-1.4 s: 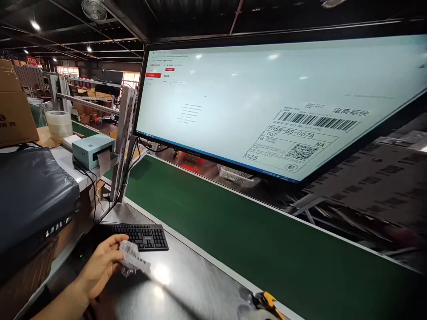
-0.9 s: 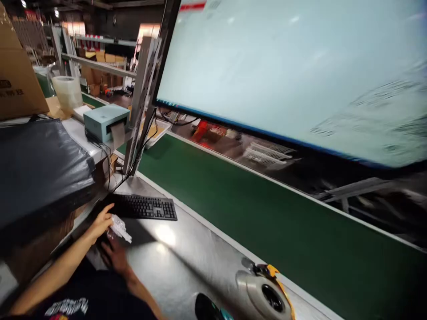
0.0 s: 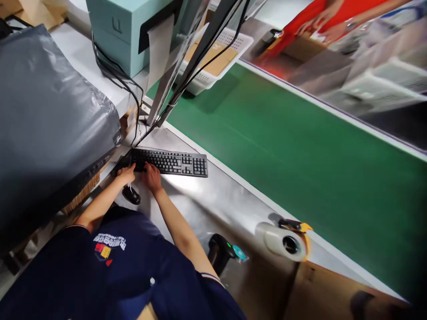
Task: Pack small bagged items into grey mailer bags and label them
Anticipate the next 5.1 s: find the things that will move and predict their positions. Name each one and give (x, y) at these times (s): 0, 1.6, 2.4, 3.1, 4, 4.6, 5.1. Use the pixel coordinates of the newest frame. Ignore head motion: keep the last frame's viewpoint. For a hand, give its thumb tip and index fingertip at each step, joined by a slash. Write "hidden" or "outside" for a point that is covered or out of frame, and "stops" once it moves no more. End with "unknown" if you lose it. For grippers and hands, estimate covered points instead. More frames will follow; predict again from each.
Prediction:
small clear bagged item with barcode label: hidden (176, 170) (189, 170) (198, 154) (205, 154) (208, 156) (209, 158)
left hand: (132, 175)/(134, 164) (176, 170)/(168, 158) (196, 183)/(189, 158) (193, 157)/(186, 141) (204, 157)/(198, 141) (203, 158)/(200, 144) (204, 160)/(202, 146)
right hand: (143, 173)/(142, 167) (191, 182)/(187, 169) (212, 181)/(209, 175) (193, 173)/(196, 170) (200, 173)/(201, 168) (197, 169)/(199, 165) (195, 172)/(197, 168)

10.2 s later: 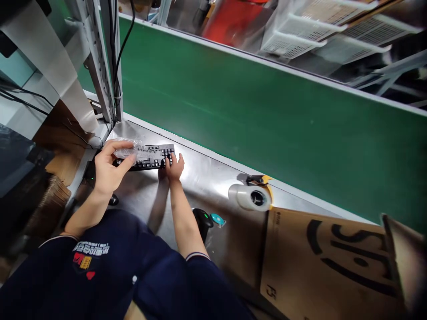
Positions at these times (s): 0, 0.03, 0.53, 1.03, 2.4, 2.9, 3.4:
small clear bagged item with barcode label: (133, 153) (132, 153) (135, 153) (135, 154) (131, 152) (114, 162) (65, 198)
black computer mouse: (113, 201) (113, 201) (113, 201) (113, 201) (113, 201) (110, 207) (108, 214)
left hand: (134, 154)/(131, 146) (133, 154)/(130, 146) (135, 155)/(132, 145) (137, 155)/(133, 148) (129, 154)/(125, 145) (110, 167)/(105, 157) (61, 206)/(59, 189)

